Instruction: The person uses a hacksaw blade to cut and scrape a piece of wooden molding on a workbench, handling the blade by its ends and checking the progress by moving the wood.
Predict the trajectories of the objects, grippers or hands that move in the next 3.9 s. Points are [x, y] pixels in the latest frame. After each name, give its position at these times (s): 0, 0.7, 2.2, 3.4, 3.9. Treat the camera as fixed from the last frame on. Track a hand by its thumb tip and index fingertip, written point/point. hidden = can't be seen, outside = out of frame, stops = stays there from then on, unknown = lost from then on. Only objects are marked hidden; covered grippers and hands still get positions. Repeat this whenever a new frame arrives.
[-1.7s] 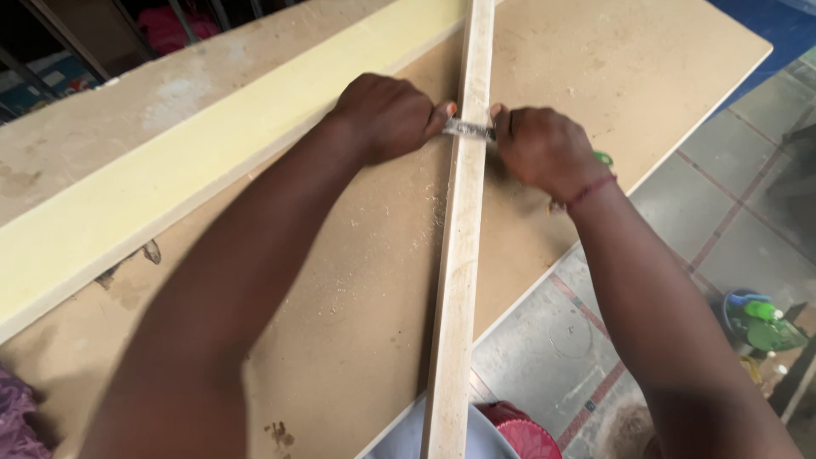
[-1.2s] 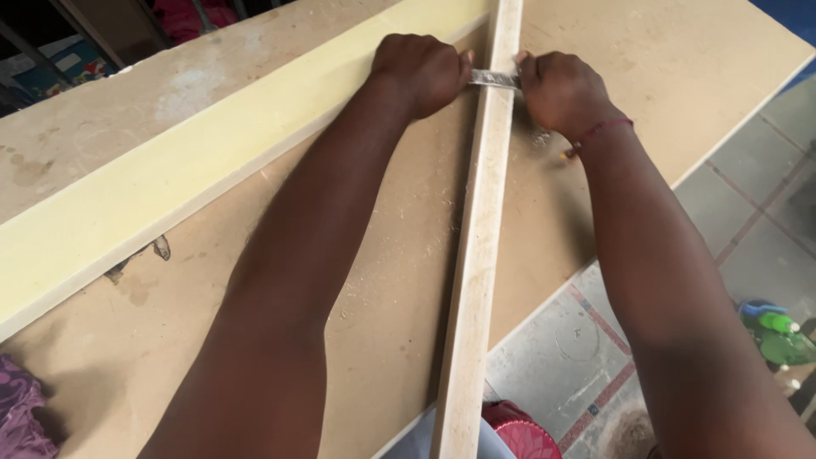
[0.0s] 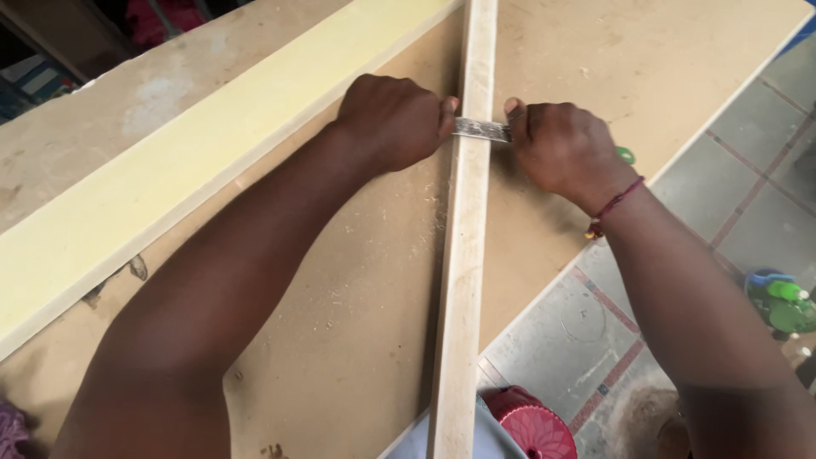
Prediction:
hacksaw blade with red and green ends: [482, 130] [469, 114] [496, 53] [474, 123] [483, 62]
left hand: [454, 104]/[413, 142] [439, 92]/[402, 138] [467, 26]/[441, 69] [449, 98]/[409, 122] [458, 34]/[418, 75]
right hand: [514, 119]/[533, 132] [496, 103]/[509, 98] [522, 32]/[530, 68] [501, 103]/[512, 138] [514, 47]/[521, 78]

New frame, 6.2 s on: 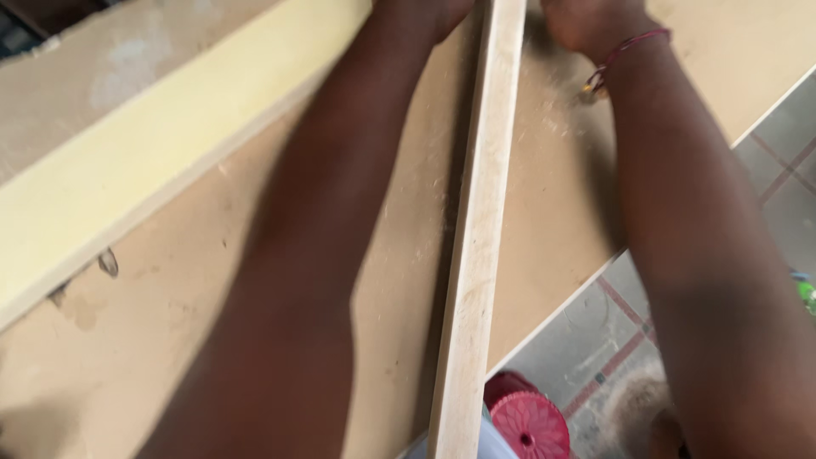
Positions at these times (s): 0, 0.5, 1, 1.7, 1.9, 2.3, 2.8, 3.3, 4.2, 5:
hacksaw blade with red and green ends: hidden [507, 61] outside outside outside [498, 67] [509, 6] [523, 11] outside outside
long narrow wooden molding strip: [482, 210] [482, 210] [482, 210] [482, 210] [482, 210] [482, 210] [482, 210] [482, 210] [501, 233] [515, 237]

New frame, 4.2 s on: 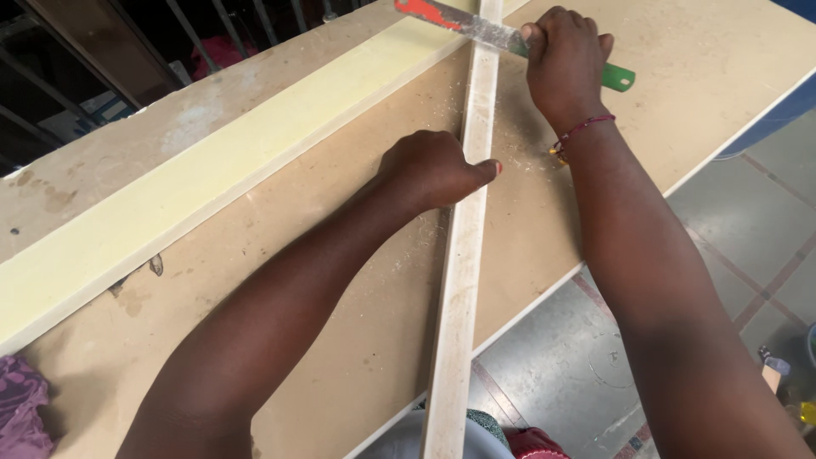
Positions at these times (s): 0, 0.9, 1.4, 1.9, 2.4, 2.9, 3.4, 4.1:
hacksaw blade with red and green ends: [507, 40] [499, 37] [500, 46] [501, 57] [492, 90] [493, 79] [506, 73] [492, 120]
long narrow wooden molding strip: [465, 236] [481, 241] [464, 242] stops
left hand: [500, 171]/[449, 178] [520, 165]/[476, 171] [438, 89]/[433, 63] [481, 58]/[481, 42] [471, 91]/[447, 84] [471, 78]/[452, 71] [490, 70]/[470, 63] [472, 118]/[452, 107]

